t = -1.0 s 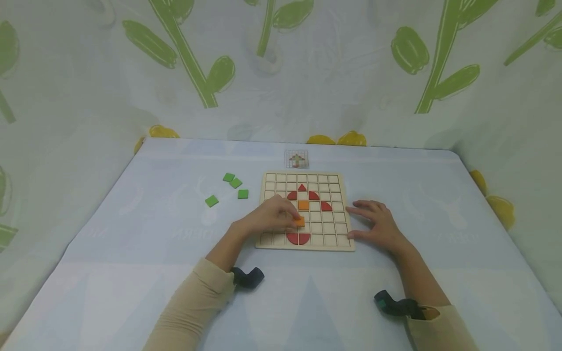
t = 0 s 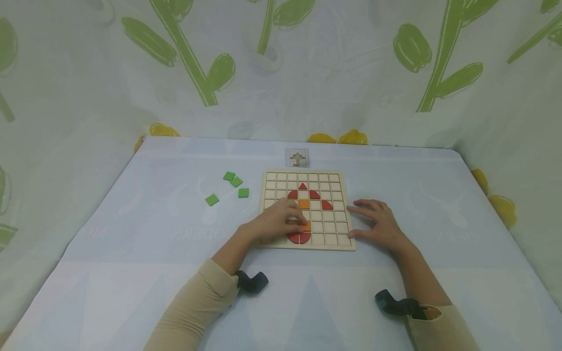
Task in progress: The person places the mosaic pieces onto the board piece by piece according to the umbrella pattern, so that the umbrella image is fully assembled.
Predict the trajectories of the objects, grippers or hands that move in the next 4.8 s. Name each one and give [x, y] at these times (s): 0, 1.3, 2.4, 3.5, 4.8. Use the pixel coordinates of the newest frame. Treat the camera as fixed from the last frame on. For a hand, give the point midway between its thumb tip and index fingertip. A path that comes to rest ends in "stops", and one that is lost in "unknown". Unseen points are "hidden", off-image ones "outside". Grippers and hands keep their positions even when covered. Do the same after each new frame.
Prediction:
green square tile: [243, 193] [243, 193] [243, 193] [245, 193] [263, 192]
left hand: [303, 231] [293, 222] [260, 201] [241, 193] [260, 193]

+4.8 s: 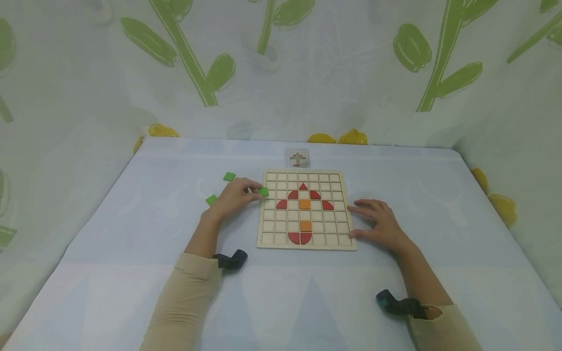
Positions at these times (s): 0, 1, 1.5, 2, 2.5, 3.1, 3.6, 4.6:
green square tile: [263, 192] [282, 196] [293, 195] [301, 195] stops
left hand: [261, 193] [280, 198] [290, 197] [300, 196] [302, 193] [303, 194] [300, 194] [276, 198]

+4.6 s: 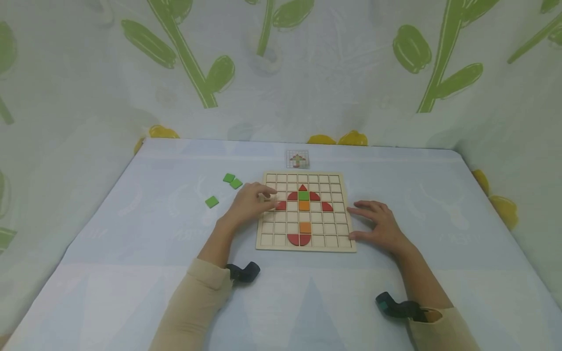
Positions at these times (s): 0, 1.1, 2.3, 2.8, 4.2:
green square tile: [212, 202] hidden [217, 204] [222, 203] [252, 201]
left hand: [275, 199] [237, 203] [213, 204] [218, 204] [248, 203]

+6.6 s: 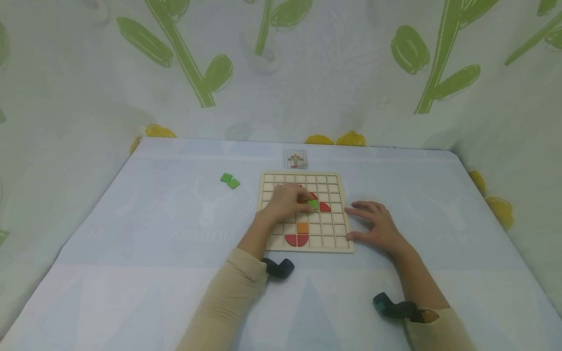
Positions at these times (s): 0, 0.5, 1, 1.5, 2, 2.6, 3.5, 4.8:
left hand: [312, 205] [312, 206] [311, 207] [303, 208] [292, 209] [271, 209] [234, 193] [235, 188]

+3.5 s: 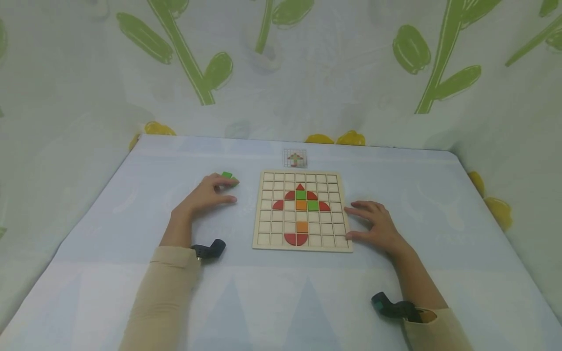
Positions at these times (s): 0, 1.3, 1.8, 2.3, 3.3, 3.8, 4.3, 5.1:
green square tile: [234, 181] [239, 187] [245, 191] [253, 194] [272, 198] [282, 200] [289, 204] [290, 205]
left hand: [234, 191] [234, 187] [239, 191] [248, 195] [268, 199] [279, 202] [285, 204] [287, 204]

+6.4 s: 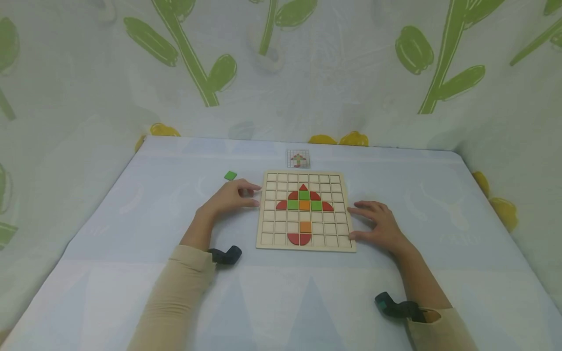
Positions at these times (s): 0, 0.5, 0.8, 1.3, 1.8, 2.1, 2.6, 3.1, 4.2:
green square tile: [230, 175] [230, 175] [230, 175] [230, 175] [231, 177] [233, 180] [238, 183] [243, 187] [262, 195]
left hand: [258, 197] [238, 193] [228, 187] [224, 179] [228, 177] [229, 179] [233, 183] [238, 187] [258, 197]

